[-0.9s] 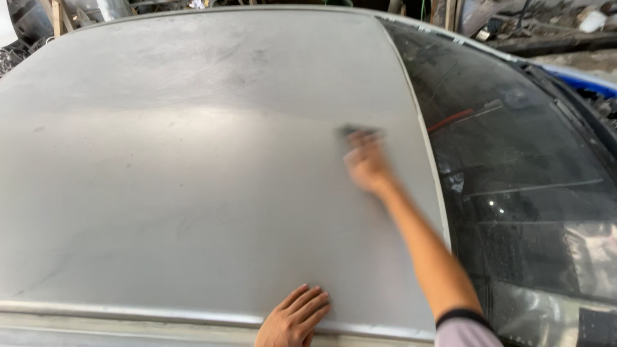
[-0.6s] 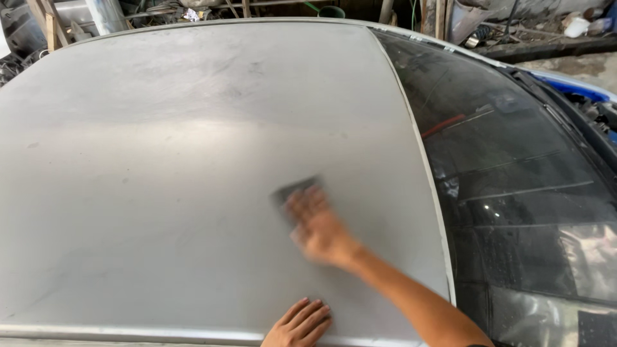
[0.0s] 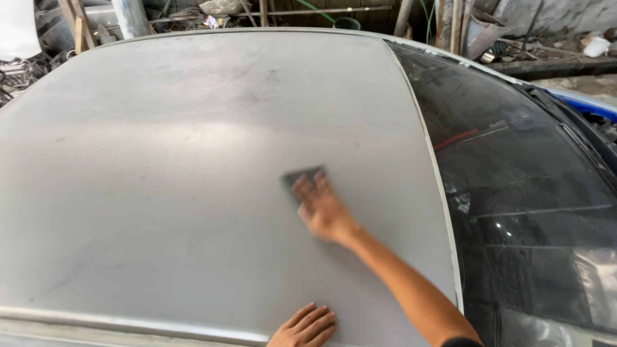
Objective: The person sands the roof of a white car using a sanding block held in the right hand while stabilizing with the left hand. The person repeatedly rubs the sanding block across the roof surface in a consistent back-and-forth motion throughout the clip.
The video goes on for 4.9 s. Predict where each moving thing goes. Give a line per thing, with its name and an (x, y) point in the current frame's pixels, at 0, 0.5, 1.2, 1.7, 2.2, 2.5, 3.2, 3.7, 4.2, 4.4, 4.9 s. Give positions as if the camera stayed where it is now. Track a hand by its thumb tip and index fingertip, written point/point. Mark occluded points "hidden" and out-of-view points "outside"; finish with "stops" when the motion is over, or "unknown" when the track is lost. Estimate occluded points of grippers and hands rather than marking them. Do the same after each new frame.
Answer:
dark gray sanding pad: (306, 183) (306, 204) (433, 218) (418, 258) (450, 302) (411, 280) (396, 274) (373, 274) (346, 269) (425, 232) (430, 230)
left hand: (322, 335)/(332, 323) (311, 333)/(330, 318) (314, 322)/(332, 308) (312, 311)/(325, 296) (324, 309)/(334, 297) (315, 326)/(330, 306) (287, 325)/(298, 305) (276, 322)/(290, 300) (275, 328)/(290, 305) stops
right hand: (312, 201)/(315, 175) (314, 224)/(315, 198) (399, 228)/(411, 205) (392, 282)/(401, 252) (424, 315)/(442, 285) (387, 302)/(395, 268) (376, 296)/(385, 264) (364, 303)/(370, 272) (349, 300)/(350, 269) (399, 252)/(410, 225) (398, 246)/(410, 221)

